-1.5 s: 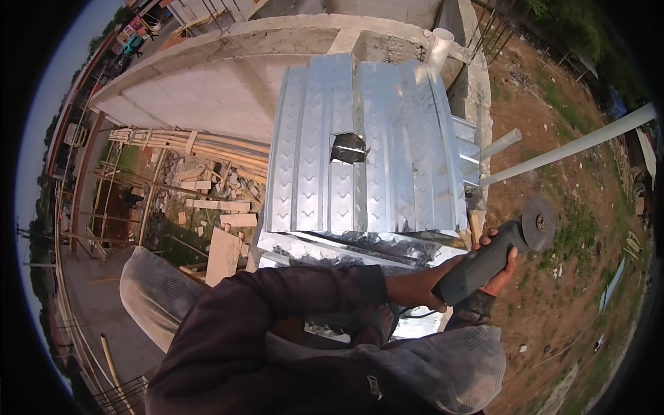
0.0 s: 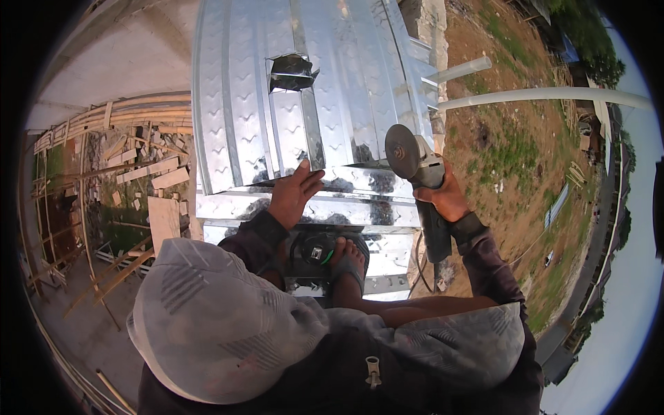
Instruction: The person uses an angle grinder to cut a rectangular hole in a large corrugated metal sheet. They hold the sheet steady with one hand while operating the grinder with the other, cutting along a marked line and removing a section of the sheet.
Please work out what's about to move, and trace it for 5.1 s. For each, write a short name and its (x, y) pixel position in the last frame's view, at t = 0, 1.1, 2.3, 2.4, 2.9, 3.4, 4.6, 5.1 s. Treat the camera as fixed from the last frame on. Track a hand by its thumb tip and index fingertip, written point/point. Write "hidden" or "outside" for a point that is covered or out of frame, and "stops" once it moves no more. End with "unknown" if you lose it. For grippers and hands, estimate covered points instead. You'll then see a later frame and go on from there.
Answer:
angle grinder: (427, 182) (408, 187) (413, 195) (411, 191) stops
left hand: (303, 162)/(313, 168) (300, 163)/(311, 169) (292, 164)/(300, 134) (292, 160)/(301, 131) stops
right hand: (415, 193)/(427, 156) (396, 198)/(409, 165) (402, 205)/(416, 173) (400, 202)/(413, 171) stops

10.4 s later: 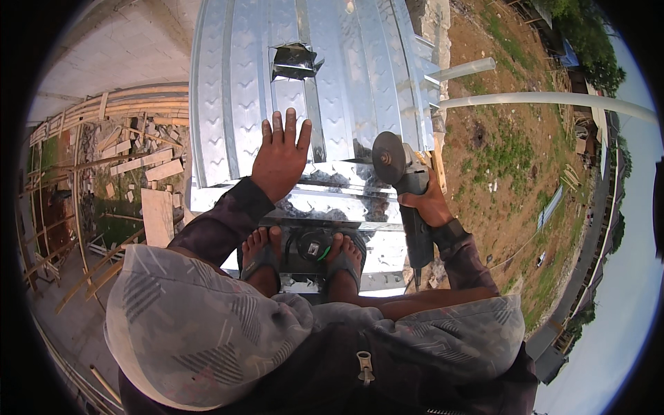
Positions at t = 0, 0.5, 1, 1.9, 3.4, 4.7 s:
angle grinder: (412, 186) (406, 189) (405, 190) (408, 185) (406, 186) (438, 189)
left hand: (294, 149)/(304, 120) (294, 150)/(303, 121) (294, 149)/(304, 121) (292, 150)/(303, 120) (292, 150)/(303, 120) (280, 151)/(295, 122)
right hand: (399, 198)/(414, 167) (395, 201)/(411, 169) (393, 202)/(411, 171) (397, 197)/(411, 166) (395, 197)/(409, 165) (425, 199)/(442, 171)

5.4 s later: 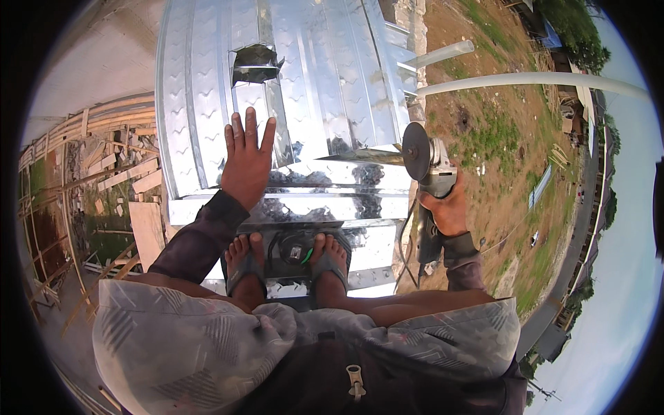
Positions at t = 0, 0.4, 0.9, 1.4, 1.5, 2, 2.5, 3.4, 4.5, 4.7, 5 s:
angle grinder: (437, 183) (412, 184) (407, 185) (403, 188) (403, 188) (415, 191) (424, 188) stops
corrugated metal sheet with hole: (286, 66) (286, 66) (286, 66) (286, 66) (286, 66) (286, 66) (290, 61) (313, 16) (331, 11) stops
left hand: (257, 153)/(270, 118) (263, 152)/(273, 117) (261, 152)/(273, 116) (264, 152)/(273, 117) (262, 152)/(272, 117) (225, 167)/(198, 119) (166, 115)/(166, 111) (125, 70)/(134, 42) (131, 66)/(143, 37) stops
right hand: (422, 192)/(445, 162) (399, 198)/(418, 161) (396, 200)/(415, 162) (391, 201)/(414, 164) (392, 202)/(416, 165) (402, 205)/(425, 169) (408, 200)/(434, 165) (410, 205)/(433, 166) stops

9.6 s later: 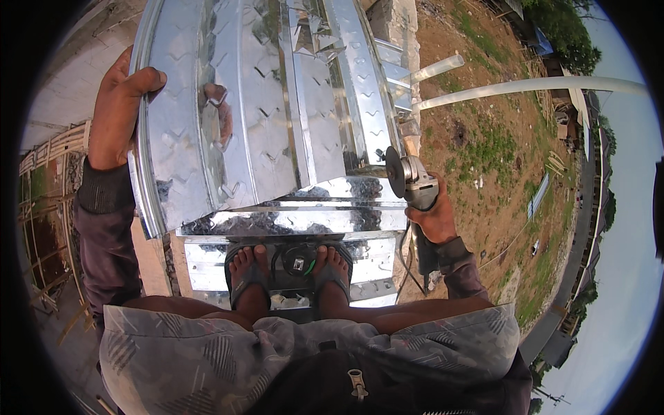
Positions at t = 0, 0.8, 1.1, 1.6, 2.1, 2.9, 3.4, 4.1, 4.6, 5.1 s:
angle grinder: (421, 193) (422, 197) (421, 196) (419, 196) (418, 194) (424, 195) (422, 192) (419, 192) (441, 194) (430, 195)
corrugated metal sheet with hole: (333, 32) (334, 33) (333, 34) (335, 32) (335, 32) (335, 35) (334, 34) (331, 35) (288, 76) (276, 85)
left hand: (156, 78)/(166, 49) (157, 78)/(166, 45) (157, 80)/(165, 45) (157, 79)/(165, 43) (159, 80)/(166, 46) (160, 80)/(168, 48) (157, 82)/(167, 49) (157, 83)/(165, 52) (155, 132)/(157, 115) (169, 137)/(166, 129)
right hand: (409, 209)/(429, 173) (408, 213)/(429, 177) (406, 212)/(426, 177) (406, 212)/(425, 178) (405, 210)/(426, 176) (410, 210)/(431, 176) (410, 210)/(430, 175) (408, 209)/(428, 174) (428, 204)/(445, 177) (417, 204)/(436, 176)

